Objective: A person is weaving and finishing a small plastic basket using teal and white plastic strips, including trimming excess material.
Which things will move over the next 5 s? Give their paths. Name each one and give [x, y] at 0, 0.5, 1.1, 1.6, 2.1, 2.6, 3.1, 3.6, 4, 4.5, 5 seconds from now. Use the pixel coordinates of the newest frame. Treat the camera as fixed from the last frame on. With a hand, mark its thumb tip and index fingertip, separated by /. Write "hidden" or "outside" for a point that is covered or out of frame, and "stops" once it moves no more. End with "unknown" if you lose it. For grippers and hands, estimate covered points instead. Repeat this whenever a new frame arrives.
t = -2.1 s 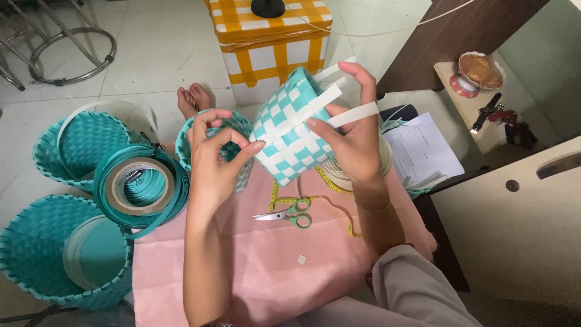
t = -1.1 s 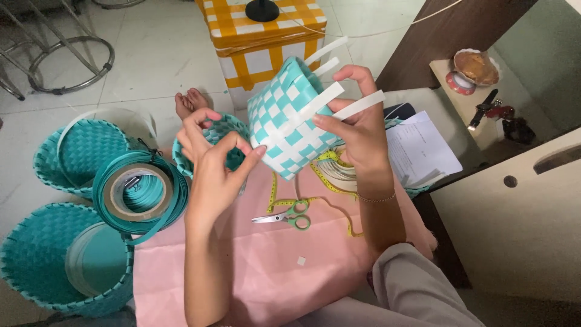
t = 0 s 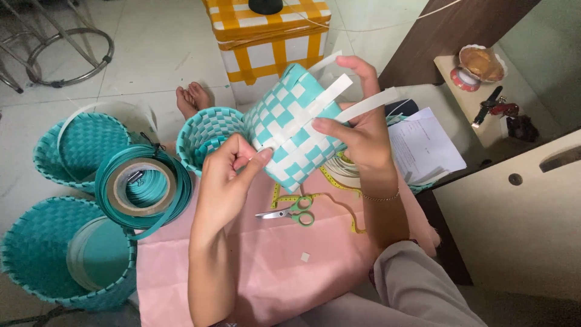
teal and white woven basket with loose strips: [294, 127] [298, 132] [304, 127] [301, 128] [309, 125] [302, 145] [314, 142] [311, 151] [312, 134] [318, 125] [308, 139]
left hand: [267, 156]/[252, 168] [271, 168]/[255, 176] [272, 158]/[256, 177] [261, 167]/[260, 186] [275, 154]/[261, 181] [271, 189]/[263, 212] [275, 179]/[267, 188] [287, 192]/[266, 204] [275, 191]/[255, 201] [263, 199]/[256, 189] [273, 169]/[275, 149]
right hand: [317, 130]/[340, 63] [326, 130]/[340, 61] [331, 137]/[356, 78] [336, 128]/[368, 71] [327, 143]/[348, 119] [341, 144]/[356, 79] [333, 146]/[337, 127] [336, 144]/[339, 98] [342, 119]/[346, 73] [346, 108]/[348, 71] [330, 109]/[319, 76]

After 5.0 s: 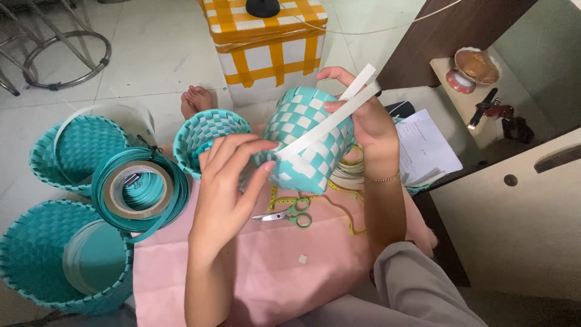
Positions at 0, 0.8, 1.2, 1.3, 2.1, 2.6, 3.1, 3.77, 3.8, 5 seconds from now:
teal and white woven basket with loose strips: [309, 139] [303, 149] [304, 172] [315, 180] [272, 173] [263, 170] [264, 175] [228, 159] [228, 159] [110, 106]
left hand: [274, 169]/[276, 148] [292, 184]/[289, 167] [305, 196]/[301, 185] [309, 201]/[306, 189] [134, 177]/[134, 164] [179, 178]/[166, 161] [206, 192]/[202, 183] [84, 172]/[86, 173] [84, 170]/[85, 172] [97, 188]/[97, 130]
right hand: [330, 109]/[320, 76] [321, 120]/[309, 88] [304, 124]/[299, 94] [302, 126]/[301, 87] [305, 176]/[299, 138] [255, 227]/[247, 155] [259, 227]/[241, 160] [269, 222]/[278, 139] [266, 218]/[279, 139] [280, 162]/[270, 139]

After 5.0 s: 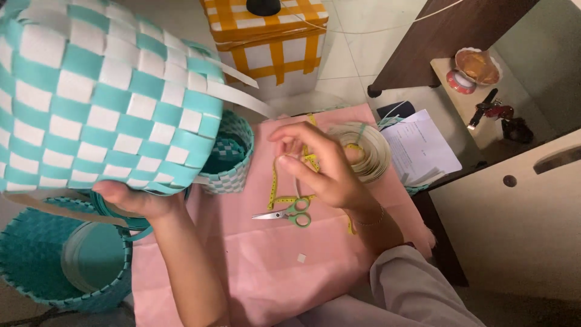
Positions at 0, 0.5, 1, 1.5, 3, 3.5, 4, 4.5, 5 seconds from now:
teal and white woven basket with loose strips: [107, 102] [158, 89] [183, 105] [191, 102] [173, 119] [229, 138] [308, 113] [311, 86] [317, 103]
left hand: [93, 186]/[94, 127] [103, 138]/[131, 108] [137, 158]/[128, 115] [168, 163]/[111, 109] [128, 163]/[148, 117] [158, 133]/[184, 107] [215, 127]/[226, 144] [269, 144]/[275, 163] [278, 139]/[285, 157]
right hand: [281, 162]/[271, 139] [286, 147]/[281, 131] [295, 146]/[278, 156] [296, 147]/[278, 140] [284, 214]/[256, 163] [344, 151]/[288, 138] [351, 158]/[332, 118] [318, 108]/[314, 87] [327, 109]/[307, 114]

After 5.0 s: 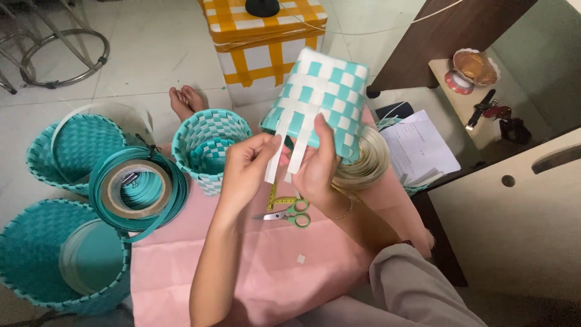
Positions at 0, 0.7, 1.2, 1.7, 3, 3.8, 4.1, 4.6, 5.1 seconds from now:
teal and white woven basket with loose strips: [318, 104] [317, 103] [320, 99] [308, 111] [325, 102] [325, 96] [322, 95] [325, 99] [287, 106]
left hand: [280, 140]/[287, 158] [285, 141]/[293, 155] [282, 140]/[292, 156] [284, 142]/[294, 159] [286, 142]/[298, 153] [286, 137]/[301, 150] [284, 136]/[298, 149] [279, 135]/[289, 154] [203, 114]/[200, 97]
right hand: [327, 111]/[307, 116] [320, 104]/[312, 117] [309, 118]/[320, 99] [313, 124]/[317, 111] [306, 131]/[307, 119] [293, 130]/[300, 114] [290, 132]/[297, 115] [285, 134]/[296, 115] [268, 151]/[256, 142]

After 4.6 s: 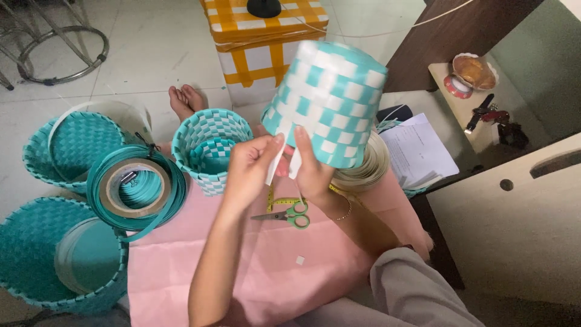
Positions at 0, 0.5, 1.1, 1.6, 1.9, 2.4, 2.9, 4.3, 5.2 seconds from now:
teal and white woven basket with loose strips: [327, 103] [288, 109] [267, 114] [262, 112] [263, 110] [305, 87] [309, 90] [302, 97] [271, 120]
left hand: [282, 138]/[291, 157] [207, 116]/[204, 100] [196, 114]/[192, 123] [187, 117]/[189, 127] [194, 115]/[194, 129] [261, 152]/[271, 159] [282, 141]/[291, 163] [249, 128]/[250, 160] [194, 118]/[201, 141]
right hand: [287, 137]/[298, 118] [269, 153]/[257, 144] [261, 160]/[248, 151] [257, 165]/[244, 157] [251, 166]/[248, 142] [294, 117]/[309, 96] [304, 112]/[297, 127] [280, 137]/[289, 111] [253, 174]/[247, 166]

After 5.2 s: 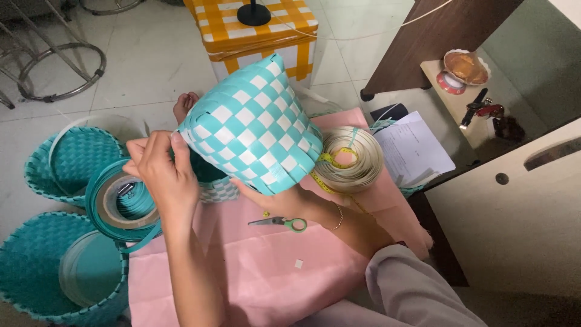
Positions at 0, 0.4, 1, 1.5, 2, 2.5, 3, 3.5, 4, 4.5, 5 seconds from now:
teal and white woven basket with loose strips: [254, 125] [268, 115] [302, 134] [303, 146] [307, 144] [297, 154] [301, 153] [303, 165] [311, 164] [301, 174] [292, 170]
left hand: [177, 128]/[186, 150] [200, 133]/[205, 156] [248, 152]/[251, 138] [264, 172]/[256, 167] [265, 161]/[255, 166] [251, 173]/[251, 185] [268, 182]/[248, 195] [251, 192]/[240, 213] [276, 189]/[249, 212] [255, 199]/[231, 233] [259, 201]/[241, 208]
right hand: [241, 179]/[234, 172] [265, 174]/[261, 146] [320, 152]/[312, 124] [311, 164]/[303, 135] [315, 155]/[310, 121] [326, 163]/[311, 133] [332, 163]/[317, 136] [328, 176]/[330, 170] [328, 174]/[327, 163] [333, 173]/[333, 158] [321, 182]/[319, 178]

